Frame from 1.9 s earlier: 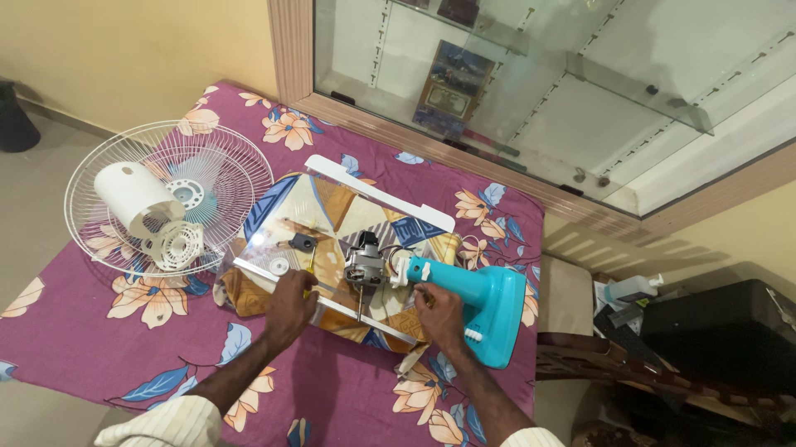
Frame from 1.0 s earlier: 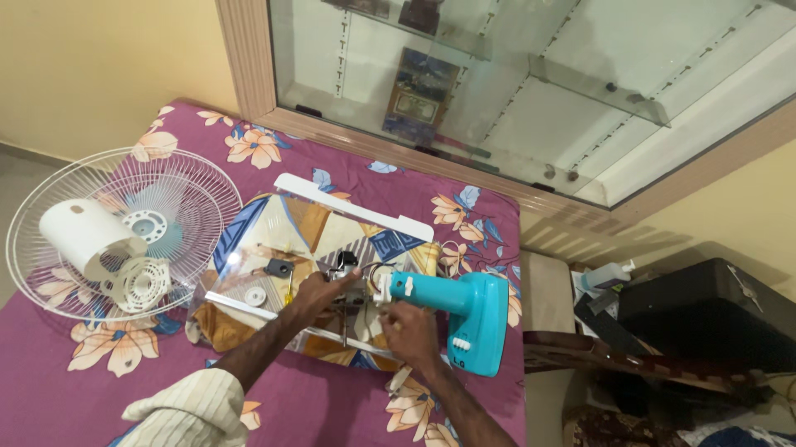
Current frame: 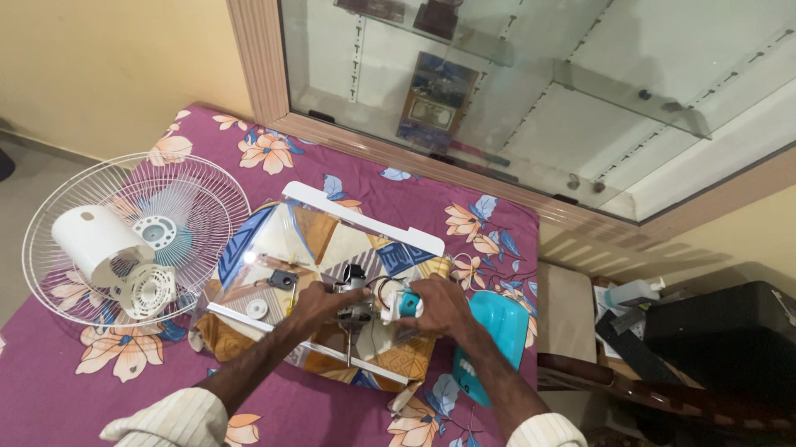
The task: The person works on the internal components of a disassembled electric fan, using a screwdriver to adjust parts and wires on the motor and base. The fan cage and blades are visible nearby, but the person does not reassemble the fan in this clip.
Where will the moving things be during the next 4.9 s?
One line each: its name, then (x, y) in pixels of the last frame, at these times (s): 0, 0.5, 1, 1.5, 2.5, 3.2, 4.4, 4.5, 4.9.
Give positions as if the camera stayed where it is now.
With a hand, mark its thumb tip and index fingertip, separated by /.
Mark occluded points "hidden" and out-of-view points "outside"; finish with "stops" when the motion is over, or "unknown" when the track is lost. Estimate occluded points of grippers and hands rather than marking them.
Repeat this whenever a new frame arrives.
teal fan base with white neck joint: (479, 333) (493, 309) (487, 325) (478, 326) (466, 360) stops
metal fan motor with shaft: (353, 299) (365, 267) (357, 292) (346, 301) (347, 301) (347, 300) (344, 310) stops
left hand: (367, 296)/(351, 298) (376, 272)/(355, 272) (367, 294)/(350, 294) (359, 300)/(340, 305) (360, 302)/(346, 286) (363, 298)/(343, 282) (355, 282)/(349, 283) (354, 284)/(353, 283) (352, 284)/(346, 277)
right hand: (399, 323)/(411, 294) (421, 296)/(431, 267) (415, 316)/(419, 283) (405, 323)/(407, 292) (399, 330)/(406, 301) (393, 259)/(406, 268) (368, 288)/(375, 279) (371, 289)/(373, 279) (373, 283)/(374, 277)

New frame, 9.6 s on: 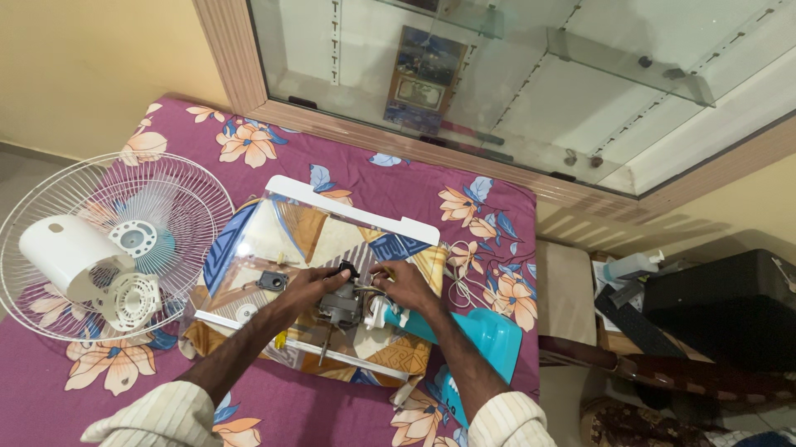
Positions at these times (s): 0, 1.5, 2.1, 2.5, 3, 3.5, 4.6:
teal fan base with white neck joint: (464, 351) (470, 354) (479, 365) (485, 347) (483, 339) (483, 341) (477, 344)
metal fan motor with shaft: (340, 304) (335, 307) (335, 303) (327, 300) (326, 296) (326, 302) (397, 332)
left hand: (345, 274)/(340, 277) (343, 307)/(331, 295) (341, 297)/(336, 297) (335, 296)/(328, 289) (340, 299)/(319, 274) (356, 320)/(347, 308) (377, 335)/(374, 341)
right hand: (370, 279)/(366, 270) (404, 333)/(411, 289) (416, 340)/(423, 303) (431, 339)/(434, 305) (424, 337)/(425, 294) (421, 334)/(424, 295) (414, 324)/(420, 283)

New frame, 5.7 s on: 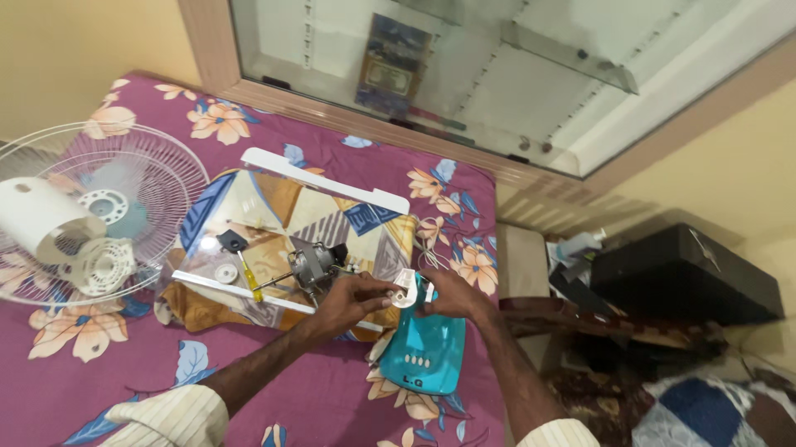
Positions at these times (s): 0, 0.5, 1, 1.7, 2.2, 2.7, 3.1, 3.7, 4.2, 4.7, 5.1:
small yellow tester screwdriver: hidden hidden hidden (493, 306) (493, 334) (486, 325) (483, 322) (480, 318) hidden hidden hidden
left hand: (389, 303)/(398, 289) (410, 310)/(418, 297) (441, 330)/(449, 314) (442, 330)/(445, 317) (453, 326)/(457, 316) (452, 322)/(454, 312) (452, 323)/(454, 313) (454, 322)/(457, 313) (456, 324)/(460, 318) stops
right hand: (418, 317)/(412, 277) (403, 307)/(429, 273) (429, 326)/(447, 290) (483, 312)/(488, 293) (478, 330)/(480, 320) (478, 319)/(481, 323) (475, 317)/(475, 319) (471, 314)/(474, 315) (469, 330)/(474, 328) (464, 323)/(473, 323) (485, 337)/(478, 329)

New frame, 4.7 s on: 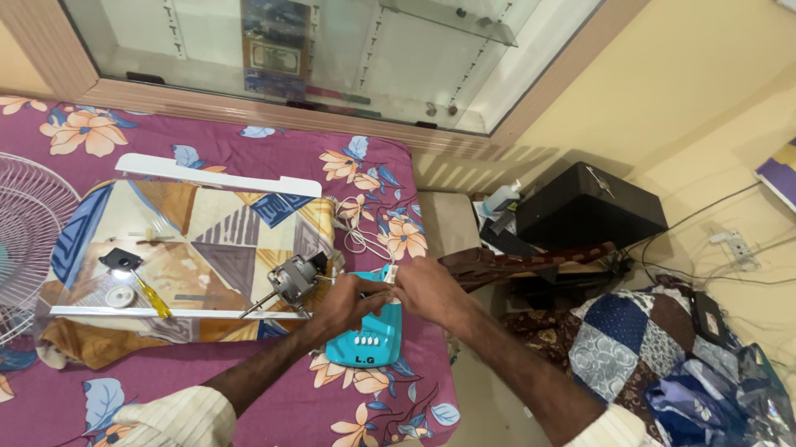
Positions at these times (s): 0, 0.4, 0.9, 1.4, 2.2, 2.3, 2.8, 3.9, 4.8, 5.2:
left hand: (389, 297)/(394, 290) (391, 300)/(395, 292) (392, 295)/(396, 288) (388, 295)/(395, 287) (389, 295)/(393, 286) (389, 297)/(392, 285) (388, 299)/(391, 285) (396, 299)/(398, 285) (403, 298)/(408, 283) (404, 295)/(408, 281)
right hand: (395, 293)/(405, 291) (417, 301)/(409, 295) (406, 295)/(412, 290) (412, 318)/(410, 311) (416, 288)/(416, 289) (418, 289)/(419, 278) (413, 287)/(420, 300) (418, 286)/(421, 298) (434, 299)/(432, 293) (415, 286)/(432, 286)

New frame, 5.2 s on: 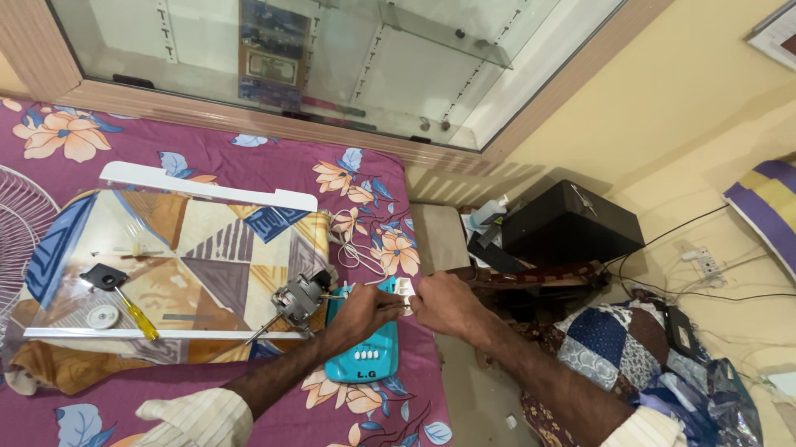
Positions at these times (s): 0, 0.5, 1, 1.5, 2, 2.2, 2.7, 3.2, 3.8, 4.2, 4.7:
right hand: (411, 304)/(428, 304) (424, 317)/(423, 309) (416, 304)/(432, 307) (422, 302)/(426, 304) (419, 304)/(423, 303) (412, 308)/(420, 304) (420, 319)/(419, 304) (424, 321)/(417, 308) (408, 302)/(415, 302) (415, 322)/(412, 311) (406, 310)/(421, 307)

